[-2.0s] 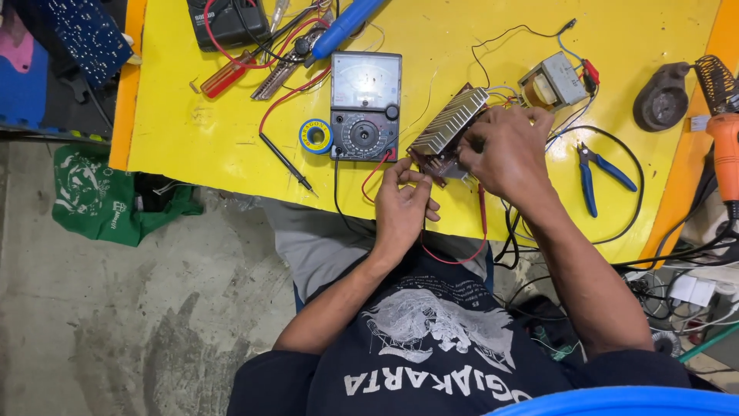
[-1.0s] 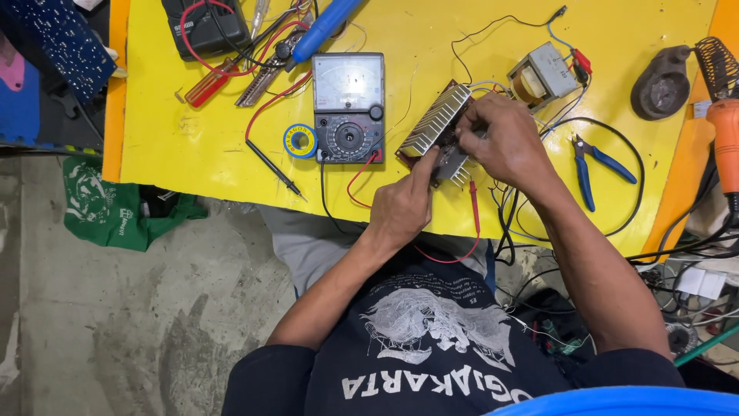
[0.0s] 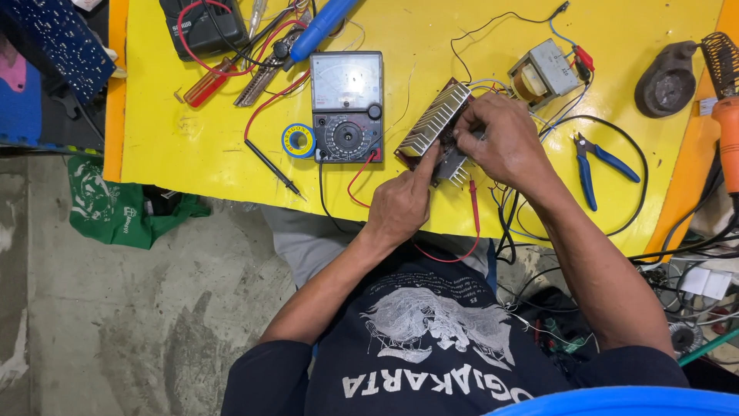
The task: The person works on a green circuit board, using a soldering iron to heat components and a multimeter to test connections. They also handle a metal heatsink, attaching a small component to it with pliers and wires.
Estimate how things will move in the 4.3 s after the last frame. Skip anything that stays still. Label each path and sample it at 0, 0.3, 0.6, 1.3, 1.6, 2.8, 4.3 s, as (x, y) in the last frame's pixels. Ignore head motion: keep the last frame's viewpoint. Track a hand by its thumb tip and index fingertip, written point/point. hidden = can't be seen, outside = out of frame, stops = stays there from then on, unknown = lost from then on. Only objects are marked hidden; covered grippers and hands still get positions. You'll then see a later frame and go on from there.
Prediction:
circuit board with metal heatsinks: (445, 134) (442, 136) (437, 135) (436, 136) (437, 135) (444, 136) (461, 138)
left hand: (419, 179)/(436, 145) (405, 196)/(396, 171) (406, 191)/(395, 163) (431, 171)/(433, 167) (428, 168)/(431, 170) (413, 167)/(409, 148) (450, 224)/(456, 213)
right hand: (452, 135)/(464, 133) (443, 148)/(454, 147) (439, 153)/(449, 148) (436, 162)/(443, 155) (435, 158)/(442, 156) (444, 153)/(456, 151) (459, 218)/(457, 217)

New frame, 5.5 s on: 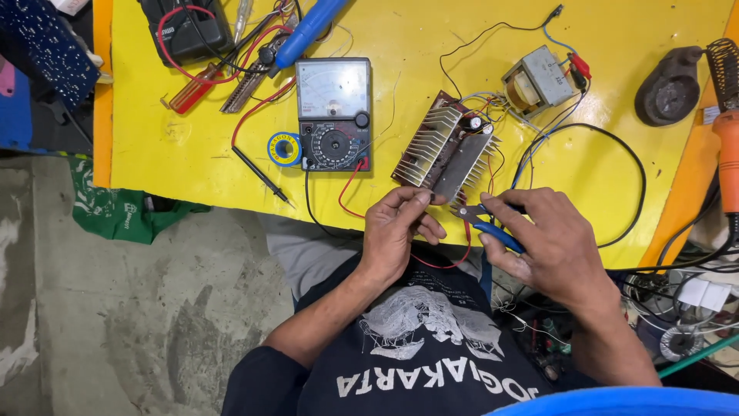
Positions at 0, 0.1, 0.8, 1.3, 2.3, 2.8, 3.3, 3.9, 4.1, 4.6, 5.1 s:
blue-handled cutting pliers: (491, 221) (484, 218) (471, 216) stops
right hand: (482, 233)/(485, 200) (475, 229)/(480, 196) (461, 228)/(461, 198) (461, 225)/(463, 196) stops

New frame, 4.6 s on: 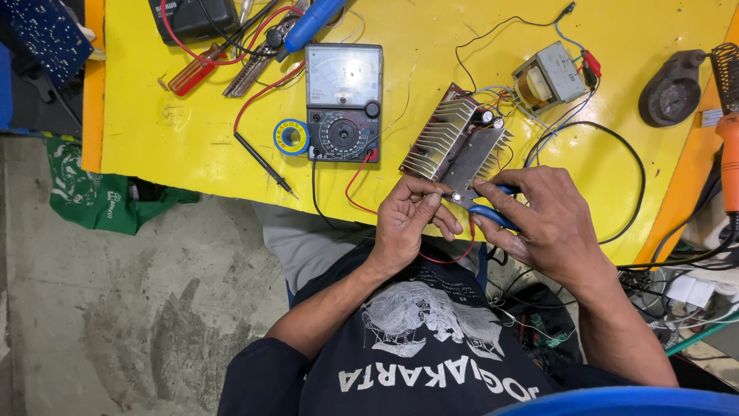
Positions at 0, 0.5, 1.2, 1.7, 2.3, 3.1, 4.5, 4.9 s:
blue-handled cutting pliers: (484, 206) (483, 206) (563, 179) (544, 160) stops
left hand: (438, 198)/(444, 194) (438, 199)/(438, 196) (429, 199)/(430, 198) (435, 202)/(439, 202) (429, 203)/(435, 197) (421, 191)/(425, 189) (408, 183)/(394, 153) (435, 201)/(437, 190)
right hand: (476, 213)/(478, 185) (476, 217)/(480, 184) (554, 183)/(569, 158) (514, 184)/(514, 177) (442, 200)/(443, 196) (449, 165)/(461, 158) (433, 168)/(454, 158) (444, 197)/(453, 192)

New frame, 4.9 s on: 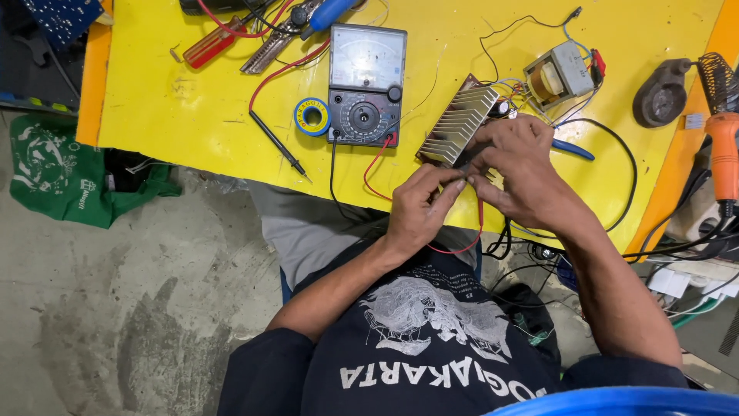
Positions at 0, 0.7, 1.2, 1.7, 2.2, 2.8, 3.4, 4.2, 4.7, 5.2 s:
circuit board with metal heatsinks: (468, 127) (469, 129) (479, 132) (481, 132) stops
left hand: (463, 183)/(465, 172) (433, 170)/(426, 151) (442, 172)/(443, 150) (445, 172)/(443, 148) stops
right hand: (469, 180)/(479, 175) (464, 162)/(468, 161) (480, 164)/(485, 164) (483, 158)/(484, 165) (481, 158)/(483, 159) (482, 161)/(483, 162) (478, 158)/(480, 162) (481, 158)/(480, 162) (480, 152)/(481, 153) (464, 177)/(479, 158)

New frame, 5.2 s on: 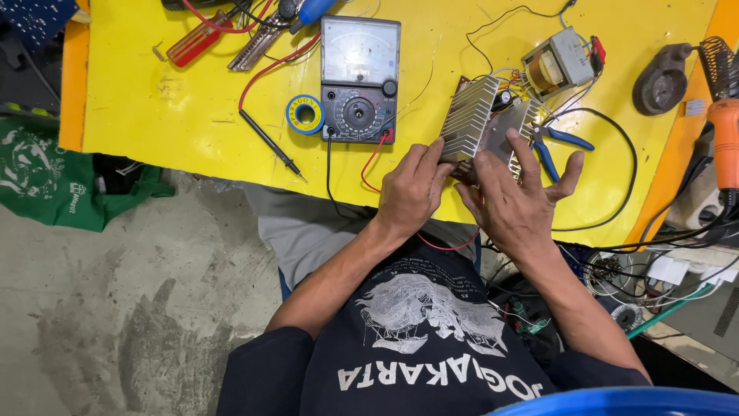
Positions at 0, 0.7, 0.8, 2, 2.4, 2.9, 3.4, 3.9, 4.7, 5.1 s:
left hand: (450, 167)/(444, 144) (455, 162)/(447, 140) (456, 163)/(448, 141) (456, 163)/(448, 141) (453, 163)/(446, 139) (446, 164)/(439, 140) (456, 164)/(443, 138) (471, 135)/(461, 150) (468, 135)/(468, 143) (474, 134)/(473, 141)
right hand: (464, 173)/(479, 154) (467, 168)/(475, 159) (466, 169)/(475, 159) (465, 172)/(474, 159) (462, 173)/(473, 157) (474, 185)/(538, 153) (463, 171)/(528, 136) (470, 173)/(519, 140) (462, 170)/(524, 136) (460, 170)/(521, 136)

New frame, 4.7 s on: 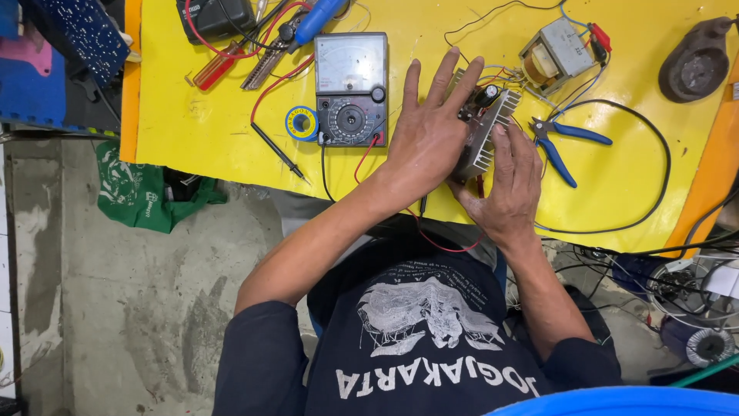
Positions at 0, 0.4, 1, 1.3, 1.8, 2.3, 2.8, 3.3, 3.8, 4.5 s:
circuit board with metal heatsinks: (476, 125) (474, 125) (475, 125) (474, 124) (473, 119) (474, 116) (484, 87) (477, 78) (473, 66) (475, 57)
orange soldering iron: outside outside outside outside outside outside outside outside outside (562, 135)
left hand: (455, 135)/(455, 142) (459, 134)/(459, 140) (458, 135)/(456, 144) (455, 134)/(459, 131) (446, 160)/(480, 136) (447, 147)/(464, 103) (455, 135)/(454, 64) (445, 85)/(446, 67) (453, 58)/(444, 7) (454, 37)/outside
right hand: (448, 169)/(500, 132) (447, 169)/(497, 132) (444, 169)/(497, 132) (447, 170)/(497, 130) (457, 172)/(507, 114) (458, 170)/(503, 83) (459, 142)/(505, 29) outside outside (552, 138)/(575, 107)

